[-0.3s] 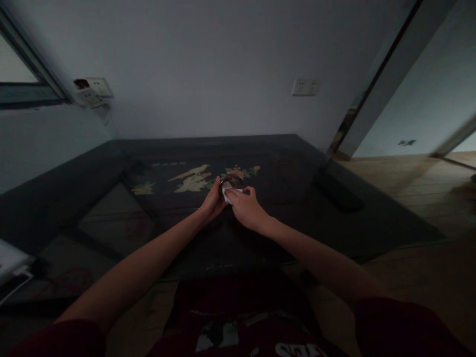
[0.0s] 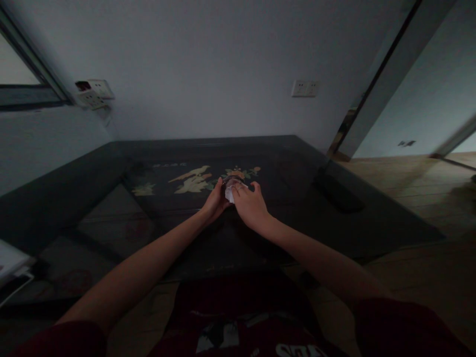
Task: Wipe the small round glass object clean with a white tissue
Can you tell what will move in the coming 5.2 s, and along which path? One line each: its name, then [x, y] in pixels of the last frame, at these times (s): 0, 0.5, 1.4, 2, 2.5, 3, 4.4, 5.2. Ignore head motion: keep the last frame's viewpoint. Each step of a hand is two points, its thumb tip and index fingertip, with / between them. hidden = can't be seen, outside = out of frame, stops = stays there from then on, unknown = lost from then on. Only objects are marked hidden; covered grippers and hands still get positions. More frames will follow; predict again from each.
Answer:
white tissue: [232, 192] [231, 194] [232, 192] [233, 193] [232, 192] [252, 173] [251, 183] [249, 182]
right hand: [237, 195]/[230, 189] [236, 194]/[229, 187] [237, 195]/[229, 189] [234, 197]/[226, 193] [236, 198]/[225, 194] [254, 173]/[251, 171] [246, 185]/[246, 184] [251, 179]/[250, 181]

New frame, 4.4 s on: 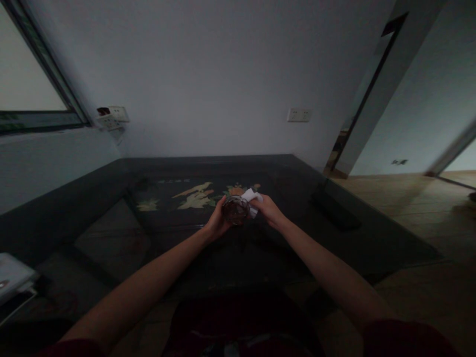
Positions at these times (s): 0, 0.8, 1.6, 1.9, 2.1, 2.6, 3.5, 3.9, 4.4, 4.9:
small round glass dish: [236, 210] [231, 206] [236, 201] [237, 204] [239, 203] [241, 200] [241, 200] [245, 197] [241, 198] [239, 200]
white tissue: [251, 200] [249, 199] [240, 185] [240, 188] [241, 191] [228, 189] [233, 186] [236, 188] [231, 197] [232, 195]
left hand: [226, 198]/[242, 203] [220, 195]/[235, 198] [228, 194]/[233, 190] [238, 205]/[239, 193] [233, 198]/[239, 192] [228, 195]/[222, 183] [231, 196]/[229, 192] [235, 200]/[228, 202] [226, 192]/[233, 190] [227, 197]/[232, 188]
right hand: [247, 201]/[247, 201] [251, 196]/[251, 198] [249, 192]/[242, 191] [237, 213]/[235, 198] [236, 208]/[236, 201] [245, 197]/[245, 196] [246, 196]/[243, 194] [247, 195]/[247, 190] [242, 200]/[244, 190] [240, 203]/[238, 192]

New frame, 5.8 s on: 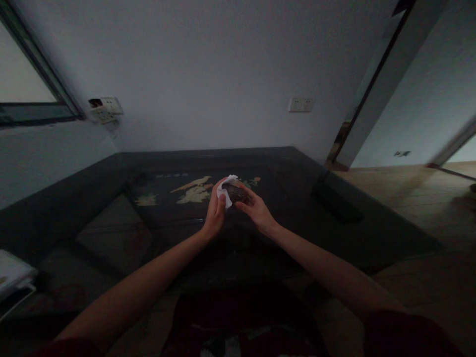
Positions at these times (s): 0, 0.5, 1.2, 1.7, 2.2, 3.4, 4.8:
white tissue: [225, 189] [227, 192] [224, 183] [231, 193] [225, 197] stops
left hand: [222, 193]/[226, 180] [231, 197]/[231, 183] [217, 184]/[229, 185] [230, 192]/[230, 179] [221, 187]/[229, 186] stops
right hand: [235, 203]/[236, 184] [234, 205]/[236, 185] [230, 212]/[235, 184] [237, 198]/[242, 182] [233, 205]/[236, 186] [239, 197]/[241, 185] [230, 209]/[232, 191]

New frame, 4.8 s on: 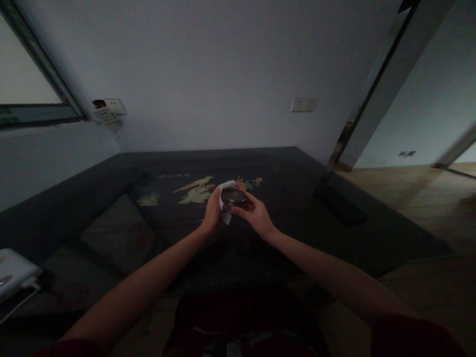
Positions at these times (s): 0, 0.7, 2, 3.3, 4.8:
left hand: [220, 186]/[229, 187] [227, 192]/[231, 182] [234, 199]/[240, 187] [223, 192]/[232, 180] [220, 186]/[233, 188]

